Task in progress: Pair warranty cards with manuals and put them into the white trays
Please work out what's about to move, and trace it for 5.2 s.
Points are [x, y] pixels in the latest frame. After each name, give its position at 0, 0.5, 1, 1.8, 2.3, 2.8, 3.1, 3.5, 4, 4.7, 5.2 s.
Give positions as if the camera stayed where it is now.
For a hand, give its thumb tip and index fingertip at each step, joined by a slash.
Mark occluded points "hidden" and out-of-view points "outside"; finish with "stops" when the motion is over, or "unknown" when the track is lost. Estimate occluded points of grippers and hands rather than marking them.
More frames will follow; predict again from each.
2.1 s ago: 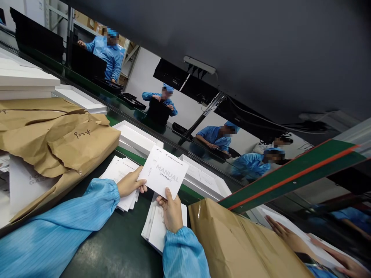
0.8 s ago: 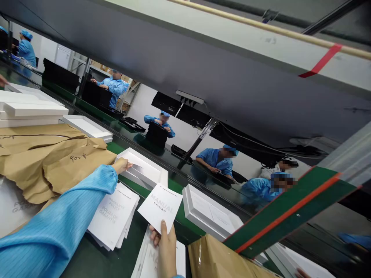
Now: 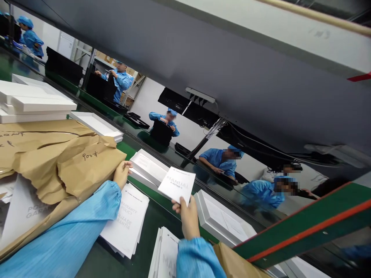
white manual booklet: [177, 185] [152, 157] [163, 176] [189, 219] stops
white warranty card: [127, 219] [127, 219] [127, 219] [127, 219] [131, 223] [151, 228] [131, 210] [128, 211] [131, 208] [149, 205] [147, 203]
white manual booklet: [169, 255] [169, 255] [169, 255] [169, 255] [169, 255] [169, 255] [169, 255] [169, 255] [169, 255] outside [192, 270]
left hand: [128, 166]/[131, 164] [130, 168]/[132, 168] [130, 168]/[133, 168] [134, 169]/[136, 168] [134, 220]/[141, 208] [144, 208]/[143, 213] [130, 193]/[131, 187] [126, 188]/[129, 190] [128, 193]/[131, 187] [143, 195]/[143, 194] [140, 194]/[142, 191]
right hand: [180, 193]/[181, 194] [158, 171]/[160, 167] [175, 183]/[179, 180] [167, 205]/[165, 198] [153, 227]/[160, 216] [167, 230]/[165, 231] [145, 231]/[151, 217] [122, 245]/[128, 226] [122, 248]/[126, 223] outside outside/[202, 276]

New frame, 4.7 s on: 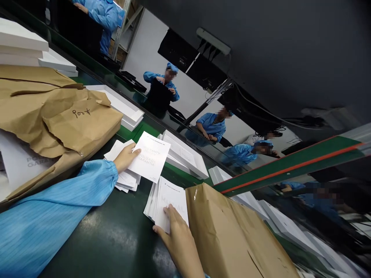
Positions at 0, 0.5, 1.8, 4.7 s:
white warranty card: [150, 157] [148, 156] [149, 149] [144, 121]
white manual booklet: [173, 205] [185, 197] [169, 162] [167, 164]
left hand: [144, 149]/[144, 149] [141, 149]/[142, 147] [146, 155]/[150, 148] [140, 140]/[136, 135]
right hand: [158, 226]/[163, 208] [198, 208]/[191, 200] [166, 173]/[164, 171] [172, 173]/[170, 169]

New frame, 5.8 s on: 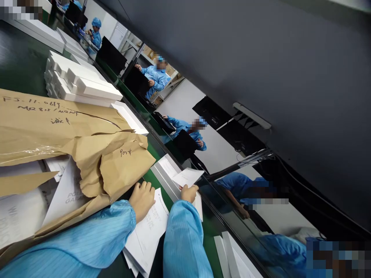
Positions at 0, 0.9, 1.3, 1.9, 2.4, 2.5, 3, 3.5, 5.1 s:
white manual booklet: hidden [191, 175] [197, 188] [208, 214] [224, 237] stops
white warranty card: [148, 230] [148, 230] [148, 230] [148, 230] [148, 230] [150, 227] [183, 233] [181, 219] [182, 218]
left hand: [154, 200]/[151, 193] [154, 200]/[152, 194] [154, 200]/[152, 194] [154, 200]/[152, 193] [155, 200]/[153, 193] [155, 198]/[154, 195] [179, 210]/[173, 218] [169, 218]/[171, 216] [174, 235]/[176, 211]

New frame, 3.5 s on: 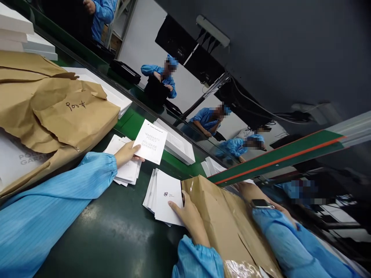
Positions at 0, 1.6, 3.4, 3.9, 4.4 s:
white warranty card: [150, 141] [149, 141] [139, 128] [140, 128] [141, 130]
white manual booklet: [169, 198] hidden [155, 152] [158, 152] [160, 152]
left hand: [142, 145]/[144, 145] [147, 153]/[147, 140] [138, 141]/[138, 133] stops

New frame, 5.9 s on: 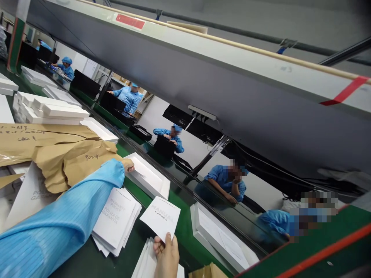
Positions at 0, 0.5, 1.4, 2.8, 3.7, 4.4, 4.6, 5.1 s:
white manual booklet: [161, 219] [157, 216] [161, 184] [191, 214] stops
white warranty card: [116, 217] [116, 217] [116, 217] [112, 210] [113, 217] [109, 222] [110, 218] [109, 217]
right hand: [167, 232]/[166, 230] [163, 231]/[166, 224] [174, 189]/[173, 191] [118, 241]/[123, 225] [125, 238]/[128, 225] [128, 235]/[125, 231] [121, 241]/[117, 234] [110, 250]/[112, 228]

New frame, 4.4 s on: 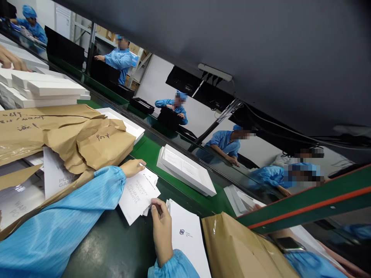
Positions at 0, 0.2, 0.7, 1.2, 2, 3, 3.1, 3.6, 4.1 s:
white warranty card: [137, 196] [137, 194] [136, 193] [150, 180] [149, 184] [149, 181] [151, 181] [163, 195] [172, 190]
white manual booklet: [187, 237] [187, 237] [187, 237] [187, 239] [211, 201] [186, 199] [188, 201] [188, 194] [196, 189]
left hand: [144, 167]/[146, 165] [146, 166]/[147, 165] [143, 176]/[148, 173] [152, 166]/[152, 164] [151, 169]/[153, 167] [149, 165]/[151, 163] [150, 171]/[151, 164] [164, 182]/[162, 167] [164, 191]/[165, 183]
right hand: [155, 204]/[152, 201] [150, 209]/[145, 204] [143, 217]/[140, 200] [190, 236]/[196, 223] [214, 215]/[209, 209] [196, 203]/[194, 198] [195, 202]/[194, 195] [191, 201]/[187, 193] [183, 202]/[182, 194]

